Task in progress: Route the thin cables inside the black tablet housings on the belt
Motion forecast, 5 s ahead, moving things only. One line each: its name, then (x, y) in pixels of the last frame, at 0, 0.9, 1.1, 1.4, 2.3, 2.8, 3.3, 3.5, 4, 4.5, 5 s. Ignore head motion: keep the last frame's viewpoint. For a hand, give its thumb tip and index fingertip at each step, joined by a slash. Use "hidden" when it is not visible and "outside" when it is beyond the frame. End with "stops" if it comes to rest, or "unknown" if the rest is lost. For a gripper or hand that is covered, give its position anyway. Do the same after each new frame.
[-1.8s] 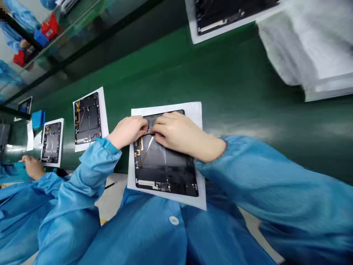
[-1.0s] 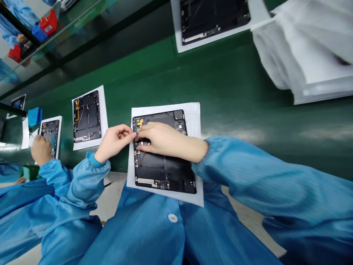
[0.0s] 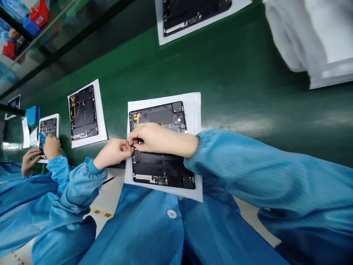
black tablet housing on white sheet: (161, 147) (161, 147) (161, 147) (161, 147) (161, 147) (161, 147) (161, 147) (161, 147) (161, 147) (161, 147) (121, 125)
left hand: (131, 153)/(128, 155) (132, 153)/(128, 155) (133, 152)/(129, 155) (133, 146)/(129, 148) (134, 136)/(129, 140) (134, 133)/(130, 137) (134, 128)/(132, 130) (135, 128)/(134, 129) (139, 126)/(137, 129) (131, 178)/(124, 189) (94, 151)/(94, 165)
right hand: (137, 143)/(131, 147) (135, 138)/(133, 143) (135, 136)/(133, 140) (136, 135)/(134, 139) (138, 127)/(133, 130) (138, 126)/(134, 129) (146, 129)/(146, 131) (147, 126)/(149, 130) (150, 126)/(152, 131) (164, 106)/(160, 109) (171, 92)/(167, 92)

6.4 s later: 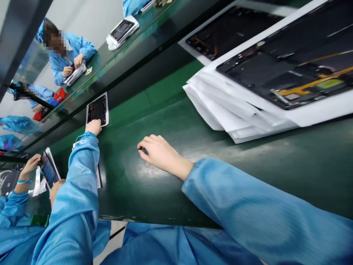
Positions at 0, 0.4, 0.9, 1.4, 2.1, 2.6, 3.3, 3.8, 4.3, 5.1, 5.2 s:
black tablet housing on white sheet: (97, 111) (102, 115) (126, 185) (144, 197) (147, 194) (149, 192) stops
left hand: (100, 128)/(101, 126) (103, 125)/(106, 123) (158, 223)/(157, 214) (133, 180)/(133, 179) (125, 183)/(121, 175) (127, 179)/(128, 178) (127, 176)/(124, 177) (128, 177)/(122, 176) (127, 174)/(124, 173) (133, 171)/(133, 173) (135, 171)/(135, 172)
right hand: (142, 150)/(140, 151) (140, 146)/(138, 144) (146, 176)/(145, 165) (165, 194)/(170, 180) (123, 166)/(123, 161) (132, 171)/(131, 173) (129, 168)/(126, 172) (128, 170)/(125, 172) unknown

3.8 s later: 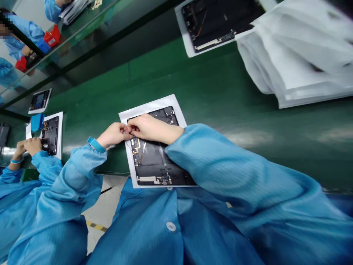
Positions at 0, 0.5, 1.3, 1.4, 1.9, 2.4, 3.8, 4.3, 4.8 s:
left hand: (132, 138)/(126, 137) (131, 136)/(128, 135) (138, 133)/(138, 135) (140, 133)/(140, 134) (141, 131)/(141, 133) (142, 132)/(141, 133) (135, 155)/(133, 160) (135, 156)/(131, 159) (133, 151)/(130, 154)

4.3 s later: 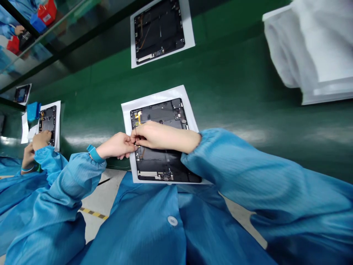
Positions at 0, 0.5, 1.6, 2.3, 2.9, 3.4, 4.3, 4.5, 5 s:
black tablet housing on white sheet: (164, 143) (164, 143) (164, 143) (164, 143) (164, 143) (166, 144) (83, 125) (77, 119) (77, 119)
black tablet housing on white sheet: (159, 31) (159, 31) (159, 31) (159, 31) (159, 31) (159, 31) (159, 31) (159, 31) (97, 44)
left hand: (135, 149)/(131, 152) (133, 144)/(130, 147) (136, 131)/(129, 133) (133, 126)/(136, 128) (139, 123)/(139, 125) (146, 174)/(142, 186) (99, 124)/(94, 124) (113, 92)/(108, 91) (105, 68)/(100, 67)
right hand: (136, 141)/(133, 143) (137, 134)/(133, 137) (138, 122)/(131, 124) (148, 125)/(146, 129) (151, 124)/(151, 128) (159, 110)/(152, 113) (181, 101)/(176, 102) (181, 98)/(173, 100) (175, 93)/(166, 97)

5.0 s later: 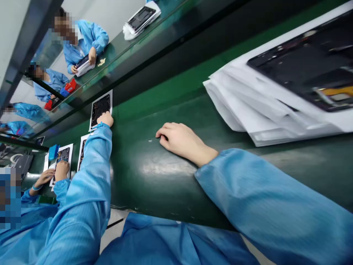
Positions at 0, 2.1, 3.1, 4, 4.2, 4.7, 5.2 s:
black tablet housing on white sheet: (101, 110) (140, 199) (144, 184) stops
left hand: (111, 117)/(108, 115) (130, 177)/(130, 176) (125, 181)/(129, 177) (127, 168)/(124, 169) (129, 167)/(123, 168) (129, 167)/(125, 167) (129, 165)/(129, 165)

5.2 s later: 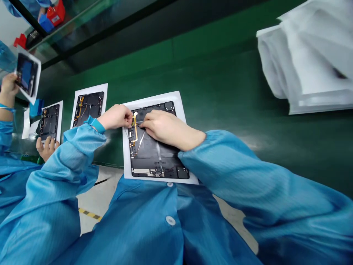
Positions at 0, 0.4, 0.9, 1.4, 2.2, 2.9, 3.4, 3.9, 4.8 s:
left hand: (129, 128)/(129, 127) (131, 125)/(133, 128) (138, 129)/(141, 128) (137, 126)/(138, 125) (140, 125)/(140, 126) (138, 124)/(136, 125) (137, 124)/(134, 124) (138, 124)/(137, 125) (123, 130)/(127, 130)

